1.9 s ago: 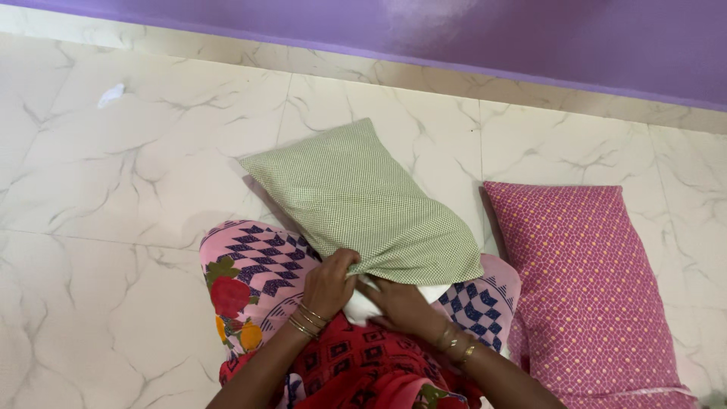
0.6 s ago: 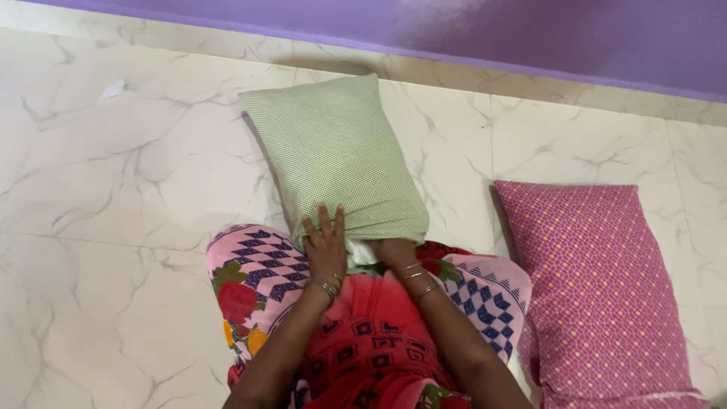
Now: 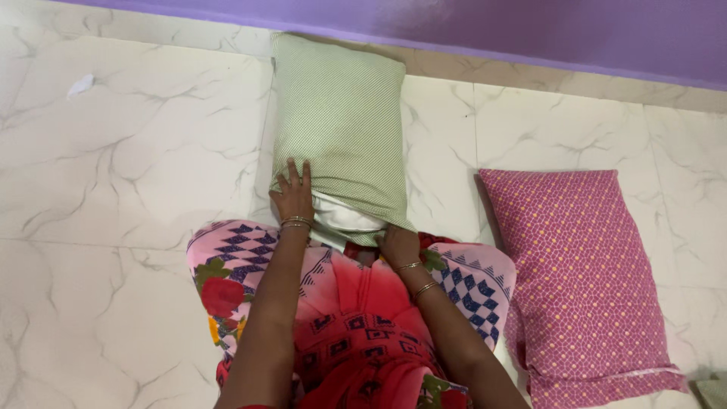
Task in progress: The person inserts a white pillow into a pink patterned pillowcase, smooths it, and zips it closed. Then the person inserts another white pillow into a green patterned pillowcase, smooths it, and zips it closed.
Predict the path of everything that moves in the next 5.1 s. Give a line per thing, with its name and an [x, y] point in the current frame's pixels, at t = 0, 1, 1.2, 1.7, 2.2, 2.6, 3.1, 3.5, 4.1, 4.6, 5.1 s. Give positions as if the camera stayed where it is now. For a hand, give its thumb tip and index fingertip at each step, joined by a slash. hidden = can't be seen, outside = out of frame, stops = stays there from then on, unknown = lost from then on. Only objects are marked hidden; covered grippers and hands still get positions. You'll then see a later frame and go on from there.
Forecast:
pillow in green checked pillowcase: [340, 136] [346, 132] [348, 131] [347, 138] [346, 134] [348, 137] [362, 152] [365, 150] [350, 143] [354, 143] [370, 152]
white pillow: [344, 216] [357, 215] [356, 215] [350, 218] [358, 221] [356, 224] [400, 232] [391, 233] [378, 234] hidden hidden
left hand: [304, 198]/[305, 160] [360, 254]/[357, 222] [363, 252]/[347, 225] [295, 224]/[280, 228] [335, 260]/[326, 254] [315, 243]/[311, 212] [323, 238]/[331, 231] [329, 238]/[334, 230] [326, 226]/[320, 226] [330, 225]/[328, 224] [338, 235]/[332, 227]
right hand: [375, 234]/[392, 230] [386, 238]/[384, 234] [400, 225]/[399, 224] [413, 222]/[416, 212] [376, 237]/[374, 228] [398, 237]/[403, 233] [420, 235]/[440, 224] [436, 215]/[460, 207] [395, 233]/[413, 224] [398, 249]/[396, 232] [429, 233]/[436, 227]

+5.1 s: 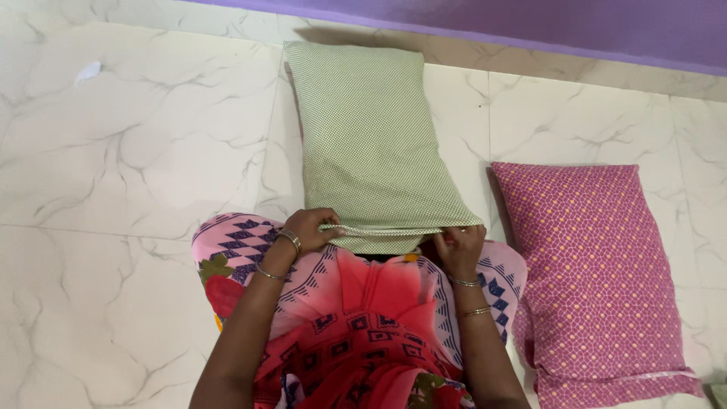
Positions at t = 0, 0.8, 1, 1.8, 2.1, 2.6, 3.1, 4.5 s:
pillow in green checked pillowcase: [375, 148] [356, 145] [359, 144] [363, 146] [360, 145] [353, 143] [355, 142] [361, 169]
left hand: [342, 232]/[336, 223] [406, 230]/[402, 233] [390, 235]/[380, 234] [320, 199]/[312, 194] [329, 192]/[308, 171] [360, 177]/[343, 143] [358, 172]/[344, 141] [335, 170]/[353, 150]
right hand: [434, 231]/[441, 225] [429, 230]/[426, 233] [432, 221]/[434, 230] [423, 200]/[422, 194] [412, 211]/[418, 202] [359, 163]/[373, 137] [360, 164]/[372, 138] [421, 169]/[433, 173]

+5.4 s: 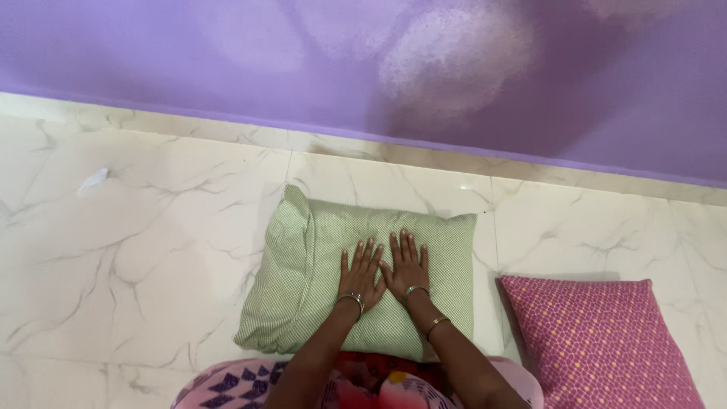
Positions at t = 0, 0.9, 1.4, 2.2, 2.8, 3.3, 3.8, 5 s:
left hand: [383, 277]/[378, 246] [368, 268]/[350, 235] [373, 255]/[365, 221] [376, 232]/[366, 209] [378, 231]/[361, 207] [378, 229]/[353, 209] [374, 228]/[355, 209] [367, 266]/[348, 237]
right hand: [380, 261]/[393, 234] [390, 282]/[411, 254] [375, 241]/[386, 219] [378, 228]/[388, 212] [401, 225]/[425, 209] [411, 231]/[434, 222] [414, 231]/[436, 219] [413, 271]/[442, 250]

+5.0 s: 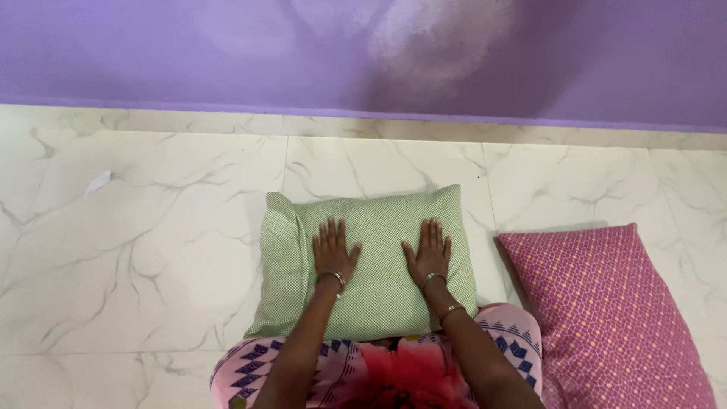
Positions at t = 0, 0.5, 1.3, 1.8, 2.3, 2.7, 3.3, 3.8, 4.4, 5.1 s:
pillow in green checked pillowcase: [363, 266] [372, 252] [370, 261] [367, 257] [367, 264] [369, 276] [372, 274] [372, 265] [400, 230] [373, 210]
pillow in pink patterned pillowcase: [604, 323] [604, 323] [604, 323] [604, 323] [604, 323] [604, 323] [592, 333] [584, 318] [388, 299] [336, 309]
left hand: [361, 243]/[340, 219] [398, 280]/[386, 248] [366, 260]/[348, 230] [363, 254]/[341, 226] [355, 258]/[334, 232] [345, 290]/[329, 263] [359, 299]/[342, 270] [369, 299]/[346, 267] [327, 305]/[342, 304] [219, 334]/[243, 324]
right hand: [404, 242]/[428, 219] [403, 263]/[416, 238] [413, 248]/[436, 226] [415, 244]/[440, 222] [427, 263]/[452, 241] [501, 290]/[523, 281] [548, 331]/[590, 320] [583, 327]/[609, 319] [478, 408]/[466, 367] [439, 244]/[448, 245]

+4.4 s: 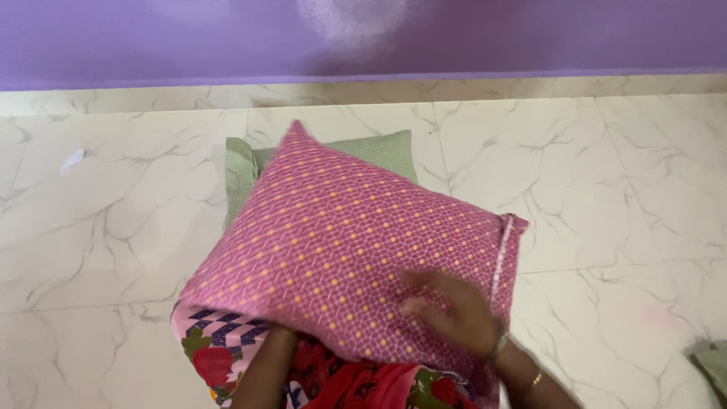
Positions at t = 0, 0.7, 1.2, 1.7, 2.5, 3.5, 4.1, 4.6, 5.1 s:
pillow in green checked pillowcase: [335, 159] [340, 175] [390, 168] [502, 204] [552, 251] stops
pillow in pink patterned pillowcase: [358, 256] [313, 272] [336, 246] [385, 220] [338, 191] [337, 177] [337, 176] [337, 173] [335, 170]
left hand: [296, 259]/[314, 262] [196, 290]/[221, 283] [183, 244]/[208, 238] [298, 216]/[308, 220] [304, 208]/[277, 196] [349, 279]/[344, 273] [347, 287]/[334, 278] [311, 273]/[303, 263] [297, 248]/[297, 249]
right hand: [410, 307]/[403, 278] [406, 204]/[416, 206] [466, 193]/[471, 197] [545, 281]/[549, 285] [509, 270]/[544, 263] [385, 258]/[386, 236] [376, 265]/[389, 256] [402, 247]/[408, 244] [413, 218]/[415, 219]

